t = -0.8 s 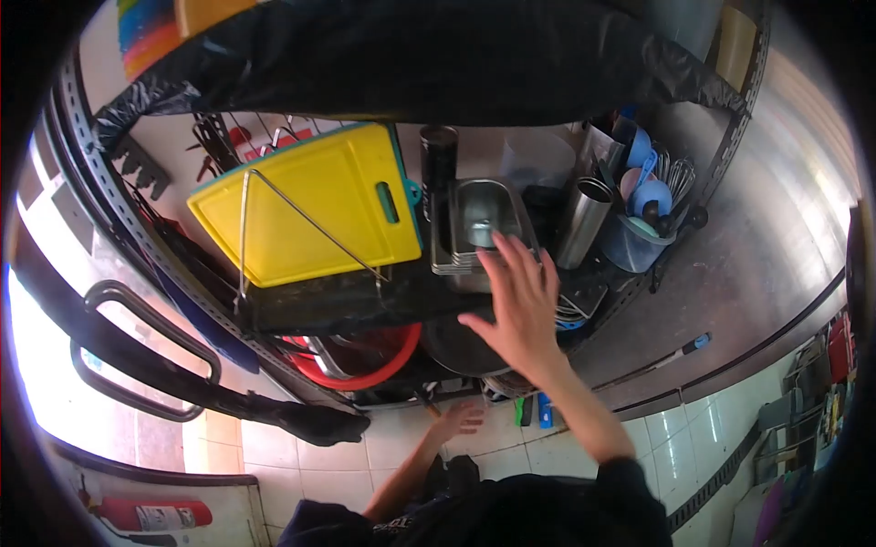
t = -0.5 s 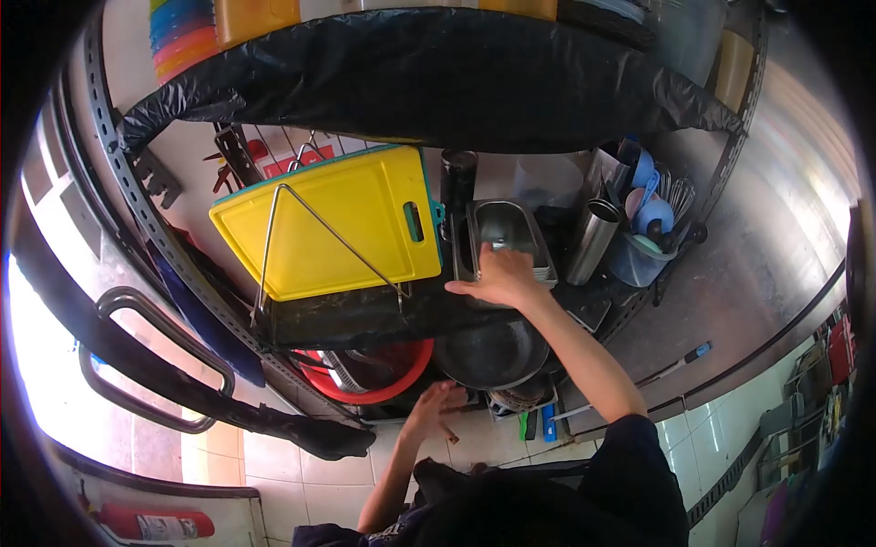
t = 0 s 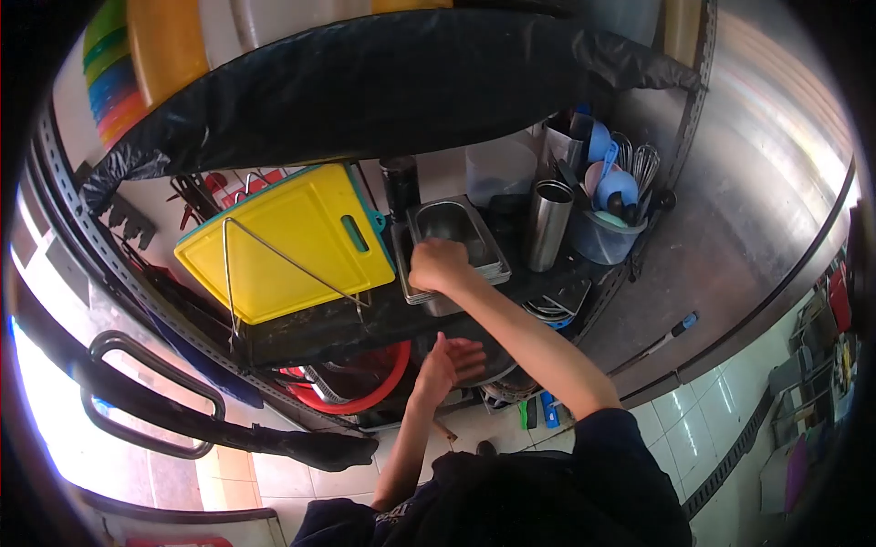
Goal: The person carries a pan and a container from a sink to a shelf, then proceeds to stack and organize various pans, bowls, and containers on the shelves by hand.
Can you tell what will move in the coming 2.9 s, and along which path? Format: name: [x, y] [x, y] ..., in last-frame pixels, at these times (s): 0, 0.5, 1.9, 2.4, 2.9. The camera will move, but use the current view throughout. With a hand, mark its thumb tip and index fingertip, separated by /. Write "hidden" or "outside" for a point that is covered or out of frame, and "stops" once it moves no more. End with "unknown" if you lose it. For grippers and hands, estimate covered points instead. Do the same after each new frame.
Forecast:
stack of steel food pans: [457, 238] [493, 215] [604, 335] [518, 274] [515, 257]
stack of steel food pans: [445, 273] [451, 268] [444, 264] [515, 238] [515, 238]
left hand: [433, 334]/[463, 341] [419, 256]/[420, 272] [478, 287]/[478, 283] [494, 228]/[475, 219] [515, 286]/[511, 220]
right hand: [414, 274]/[427, 267] [520, 212]/[535, 208] [630, 342]/[628, 335] [551, 284]/[542, 274] [533, 254]/[534, 262]

